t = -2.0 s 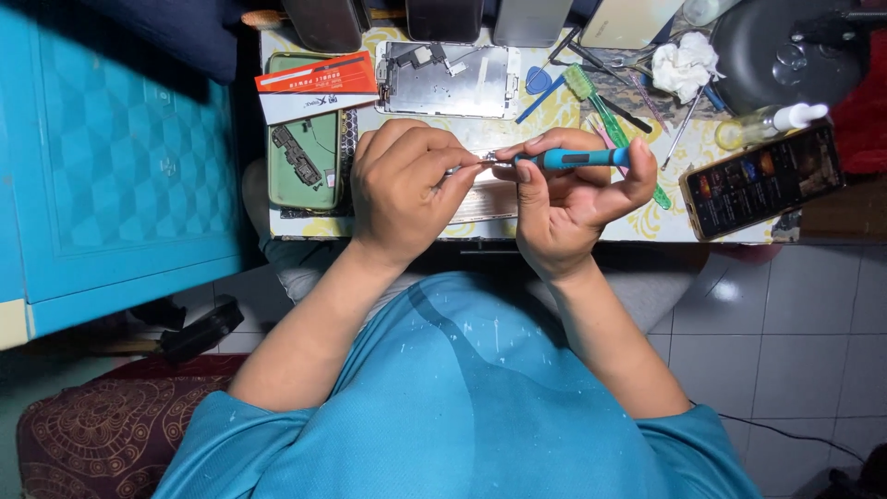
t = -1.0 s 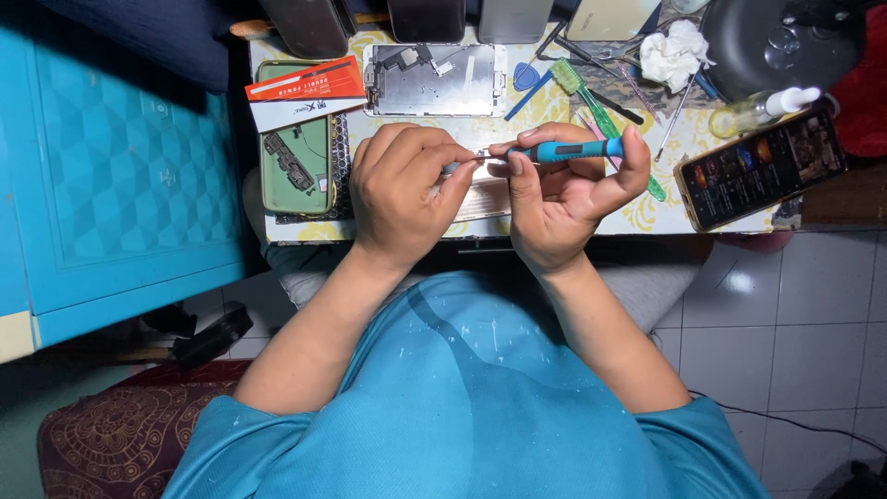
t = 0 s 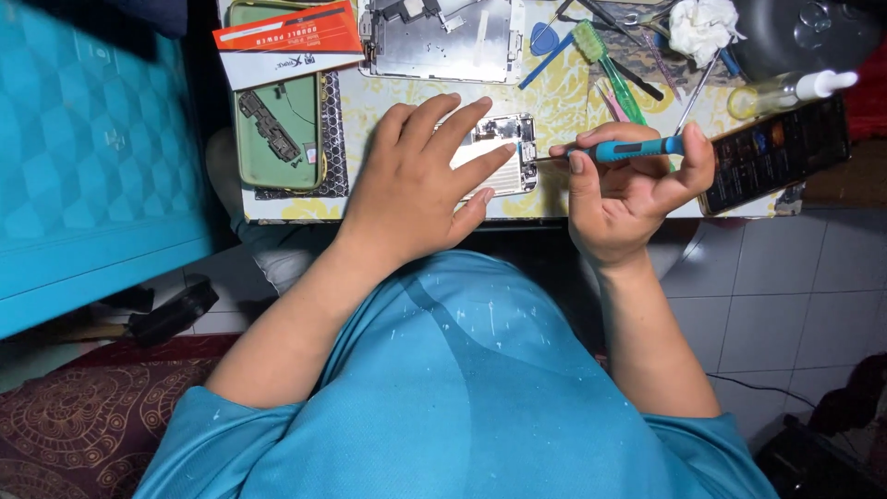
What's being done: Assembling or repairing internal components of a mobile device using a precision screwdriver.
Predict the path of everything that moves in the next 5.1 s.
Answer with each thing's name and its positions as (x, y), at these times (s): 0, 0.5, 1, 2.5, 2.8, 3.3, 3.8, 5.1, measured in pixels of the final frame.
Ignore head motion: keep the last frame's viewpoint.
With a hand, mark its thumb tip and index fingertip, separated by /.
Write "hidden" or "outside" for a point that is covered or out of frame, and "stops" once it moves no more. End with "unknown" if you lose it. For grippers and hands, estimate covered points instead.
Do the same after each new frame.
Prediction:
blue precision screwdriver: (617, 150) (612, 147) (606, 150) (554, 150) stops
right hand: (583, 153)/(683, 134) (581, 149)/(678, 129) (576, 153)/(667, 137) (550, 163)/(605, 144) (561, 154)/(605, 143) (613, 157)/(605, 148) (593, 150)/(602, 145) (567, 161)/(601, 156)

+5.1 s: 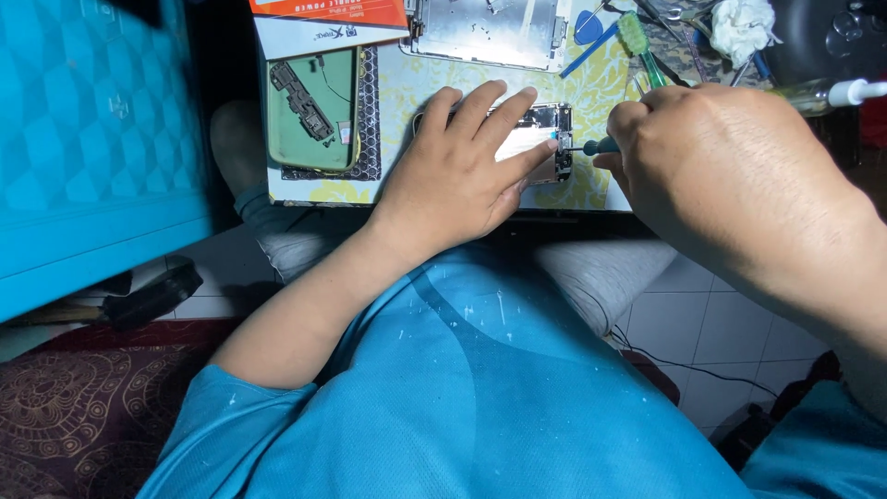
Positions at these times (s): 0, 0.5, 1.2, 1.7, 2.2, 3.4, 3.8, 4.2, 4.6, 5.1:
blue precision screwdriver: (607, 144) (722, 84) (667, 189) (697, 136) (692, 135) (697, 133) (707, 125) (723, 110) (731, 111) (746, 145)
opened phone chassis: (504, 146) (517, 149) (562, 150) stops
left hand: (525, 180)/(556, 144) (527, 179)/(555, 145) (486, 63)/(492, 19) (487, 68)/(492, 25) (488, 62)/(490, 34) (505, 70)/(485, 65) (501, 47)/(495, 49) (482, 17)/(488, 18) (540, 51)/(533, 53) (637, 153)/(608, 143)
right hand: (617, 154)/(650, 150) (738, 100)/(754, 48) (654, 203)/(627, 198) (684, 149)/(670, 91) (676, 144)/(674, 82) (680, 142)/(684, 80) (680, 139)/(709, 69) (690, 117)/(754, 56) (702, 113)/(778, 57) (685, 138)/outside

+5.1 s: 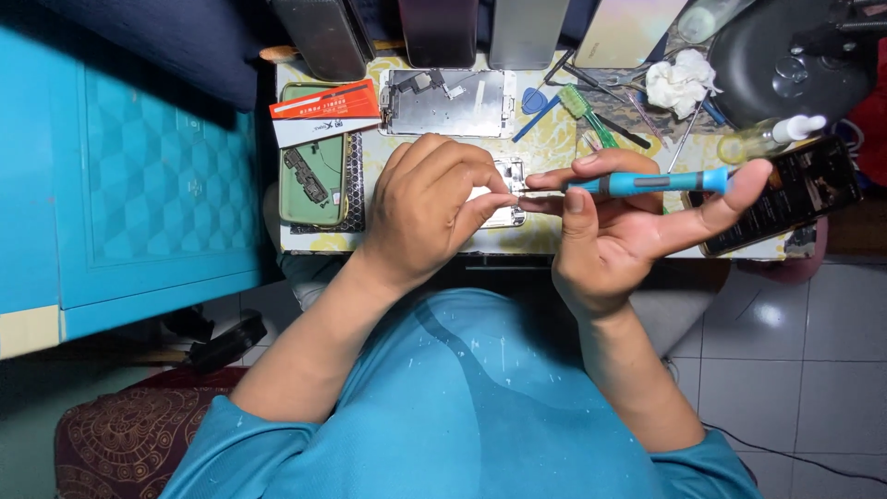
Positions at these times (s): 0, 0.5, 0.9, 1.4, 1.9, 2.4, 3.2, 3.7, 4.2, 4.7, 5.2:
blue precision screwdriver: (629, 184) (639, 184) (635, 175) (622, 149) (615, 145) (589, 159) (608, 157) (611, 159) (619, 154) (604, 160) (585, 174)
left hand: (513, 195)/(499, 189) (529, 193)/(512, 187) (529, 186)/(516, 180) (522, 178)/(514, 158) (497, 188)/(491, 164) (478, 172)/(472, 174) (420, 133)/(429, 106) (457, 137)/(458, 111) (464, 132)/(466, 110) (509, 166)/(481, 165) (512, 177)/(487, 177)
right hand: (585, 182)/(746, 178) (597, 182)/(751, 176) (592, 174)/(736, 162) (591, 147)/(711, 128) (589, 142)/(702, 120) (556, 160)/(669, 132) (583, 155)/(693, 135) (588, 159)/(694, 136) (604, 153)/(699, 136) (575, 160)/(686, 141) (559, 178)/(661, 158)

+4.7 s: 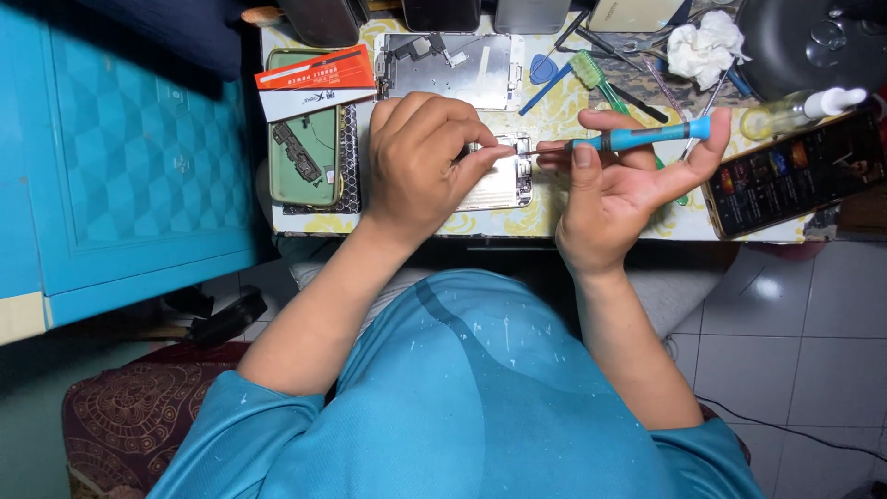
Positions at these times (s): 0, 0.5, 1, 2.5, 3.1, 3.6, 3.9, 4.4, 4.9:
blue precision screwdriver: (619, 140) (599, 156) (594, 162) (601, 155) (606, 153) (604, 150) (599, 151) (598, 150) (610, 140)
opened phone chassis: (474, 180) (474, 180) (474, 180) (474, 180) (474, 180) (474, 180) (474, 180) (474, 180) (447, 170)
left hand: (516, 147)/(486, 145) (520, 159)/(492, 159) (516, 161)/(490, 160) (516, 161)/(506, 150) (510, 158)/(506, 151) (506, 154)/(502, 152) (507, 158)/(500, 155) (507, 157)/(500, 155) (505, 197)/(489, 174)
right hand: (588, 140)/(712, 119) (570, 160)/(686, 140) (563, 163)/(676, 153) (570, 156)/(682, 143) (577, 152)/(695, 142) (575, 150)/(690, 136) (570, 151)/(679, 133) (570, 149)/(678, 131) (583, 145)/(681, 116)

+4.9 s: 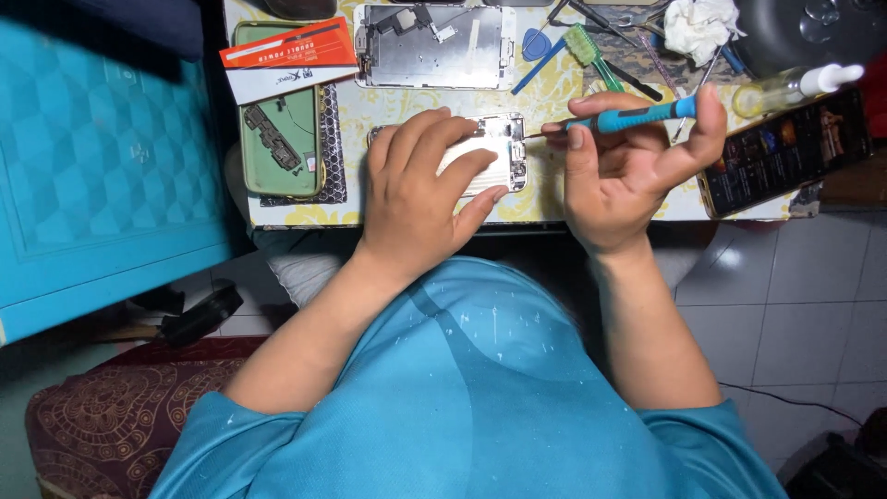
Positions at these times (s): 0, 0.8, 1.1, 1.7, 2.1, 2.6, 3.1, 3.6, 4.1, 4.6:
blue precision screwdriver: (617, 121) (585, 118) (579, 120) (575, 123) (569, 125) (574, 119) (569, 121) (559, 123) (572, 121) (558, 129)
opened phone chassis: (450, 157) (430, 144) (428, 147) (427, 149) (427, 149) (417, 151) (415, 154) (414, 154) (416, 156) (406, 160)
left hand: (505, 183)/(487, 158) (501, 195)/(506, 155) (502, 196)/(506, 154) (499, 198)/(505, 155) (500, 199)/(505, 156) (500, 198)/(503, 156) (498, 199)/(503, 158) (500, 201)/(504, 158) (500, 204)/(504, 158) (498, 203)/(497, 160)
right hand: (586, 126)/(696, 95) (558, 126)/(628, 94) (555, 127)/(618, 97) (552, 133)/(617, 105) (555, 138)/(611, 109) (567, 131)/(622, 96) (561, 133)/(615, 100) (565, 138)/(601, 101) (544, 129)/(592, 96) (561, 118)/(633, 108)

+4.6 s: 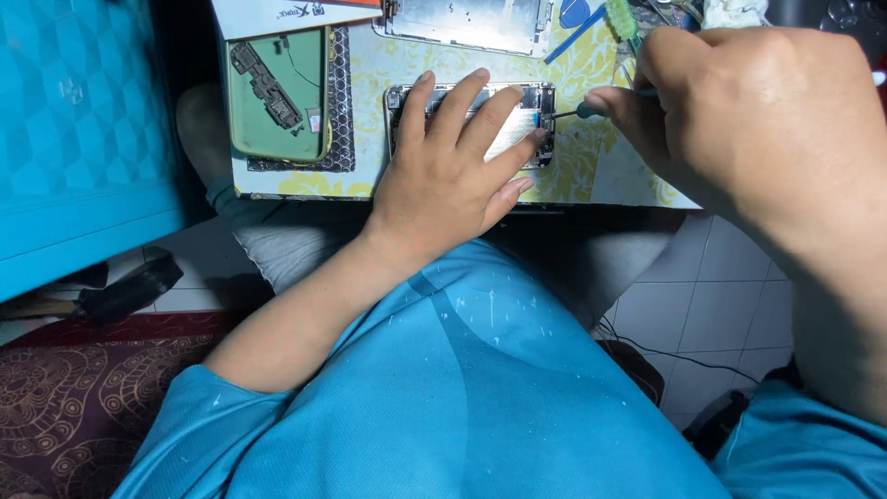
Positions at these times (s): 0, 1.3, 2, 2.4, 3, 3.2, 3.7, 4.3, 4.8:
blue precision screwdriver: (601, 105) (588, 113) (606, 109) (606, 108) (654, 94) (693, 116) (612, 161) (669, 161) (666, 159)
opened phone chassis: (470, 128) (467, 127) (467, 127) (468, 128) (472, 129) (475, 130) (513, 143) (557, 187) (557, 219)
left hand: (527, 182)/(535, 135) (522, 180)/(536, 135) (516, 181)/(535, 139) (516, 179)/(538, 135) (529, 179)/(539, 132) (530, 170)/(536, 124) (532, 178)/(546, 100) (595, 256)/(604, 144) (592, 296)/(623, 191)
right hand: (606, 95)/(687, 91) (601, 110)/(679, 106) (605, 124)/(647, 83) (603, 121)/(646, 89) (639, 106)/(675, 70) (674, 116)/(709, 100) (586, 163)/(576, 142) (623, 165)/(606, 157) (624, 161)/(603, 146)

